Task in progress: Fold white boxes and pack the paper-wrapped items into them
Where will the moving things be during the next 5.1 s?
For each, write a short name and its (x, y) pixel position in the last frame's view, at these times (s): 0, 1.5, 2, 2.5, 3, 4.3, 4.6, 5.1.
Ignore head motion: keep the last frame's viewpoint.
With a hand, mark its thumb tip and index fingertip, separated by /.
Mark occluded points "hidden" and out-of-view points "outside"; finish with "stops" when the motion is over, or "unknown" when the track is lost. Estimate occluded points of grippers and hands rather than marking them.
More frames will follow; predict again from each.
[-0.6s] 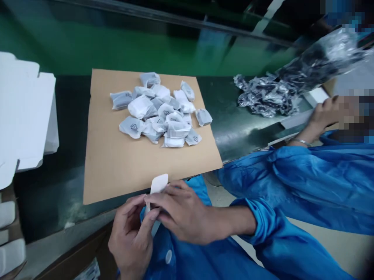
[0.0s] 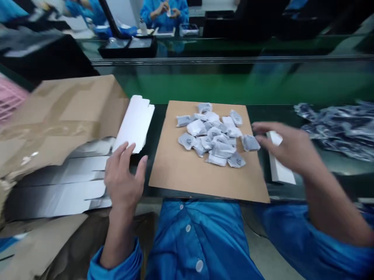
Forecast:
white cardboard box: (134, 124) (213, 181) (207, 163) (181, 199) (178, 201) (179, 208) (179, 205) (179, 204)
left hand: (148, 157)/(138, 144) (177, 181)/(182, 178) (166, 176)/(165, 161) (194, 185)/(181, 165) (194, 196)/(186, 179) (191, 194)/(183, 177) (191, 195)/(178, 179) (189, 196)/(169, 167)
right hand: (253, 138)/(250, 129) (210, 189)/(200, 171) (214, 177)/(215, 160) (194, 187)/(186, 171) (206, 149)/(200, 161) (186, 172)/(183, 174) (183, 178)/(184, 177) (183, 185)/(181, 187)

